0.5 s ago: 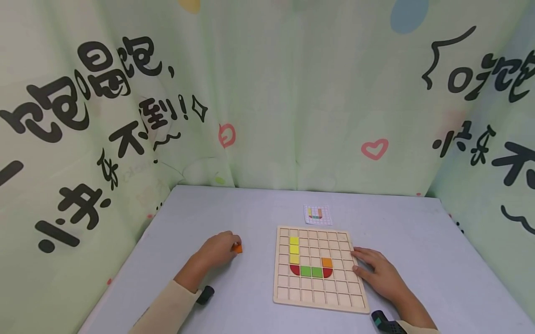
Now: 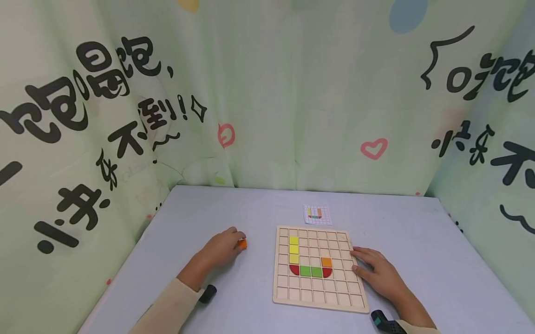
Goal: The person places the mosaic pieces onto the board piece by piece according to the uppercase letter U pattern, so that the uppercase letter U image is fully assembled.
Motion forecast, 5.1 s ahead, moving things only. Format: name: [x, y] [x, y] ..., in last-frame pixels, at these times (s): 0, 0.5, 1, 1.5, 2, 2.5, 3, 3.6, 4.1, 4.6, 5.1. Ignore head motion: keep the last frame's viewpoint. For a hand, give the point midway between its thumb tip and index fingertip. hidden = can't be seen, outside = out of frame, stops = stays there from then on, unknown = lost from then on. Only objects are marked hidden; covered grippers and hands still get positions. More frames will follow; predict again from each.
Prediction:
orange square mosaic tile: [242, 245] [251, 244] [264, 243] [280, 242] [296, 246] [306, 247] [314, 251] [322, 253] stops
left hand: [251, 243] [259, 243] [273, 242] [288, 242] [304, 246] [314, 247] [323, 250] [332, 252] stops

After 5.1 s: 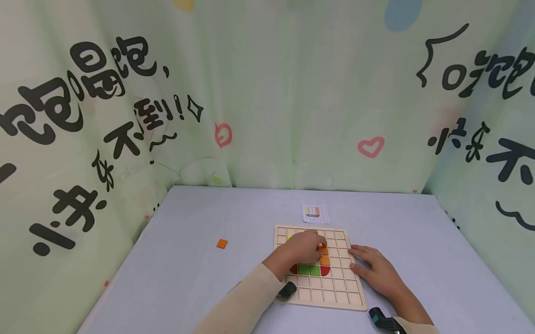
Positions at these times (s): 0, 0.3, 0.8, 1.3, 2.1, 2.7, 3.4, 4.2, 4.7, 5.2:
left hand: [331, 250] [332, 250] [328, 247] [308, 244] [270, 241] [250, 241] [233, 242] stops

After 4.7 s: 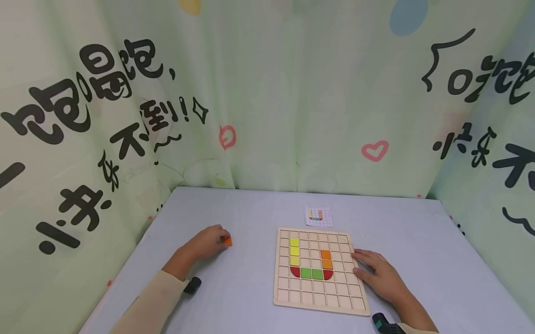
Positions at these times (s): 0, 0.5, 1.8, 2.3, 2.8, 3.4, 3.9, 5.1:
orange square mosaic tile: [227, 241] [226, 240] [227, 240] [236, 238] [248, 237] [266, 237] [280, 240] [308, 243]
left hand: [237, 243] [236, 240] [237, 240] [245, 238] [256, 238] [274, 238] [288, 240] [316, 243]

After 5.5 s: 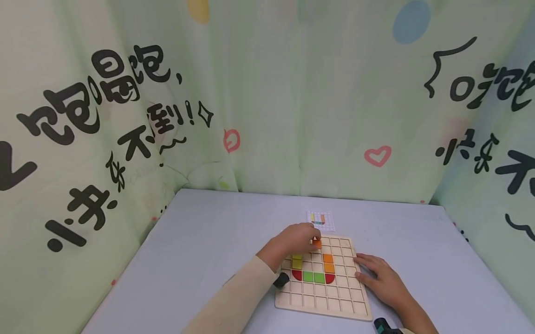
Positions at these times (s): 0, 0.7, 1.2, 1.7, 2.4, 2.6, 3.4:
orange square mosaic tile: [317, 244] [325, 246] [326, 248] stops
left hand: [325, 245] [332, 247] [334, 248] [334, 249] [331, 248] [333, 250] [335, 249]

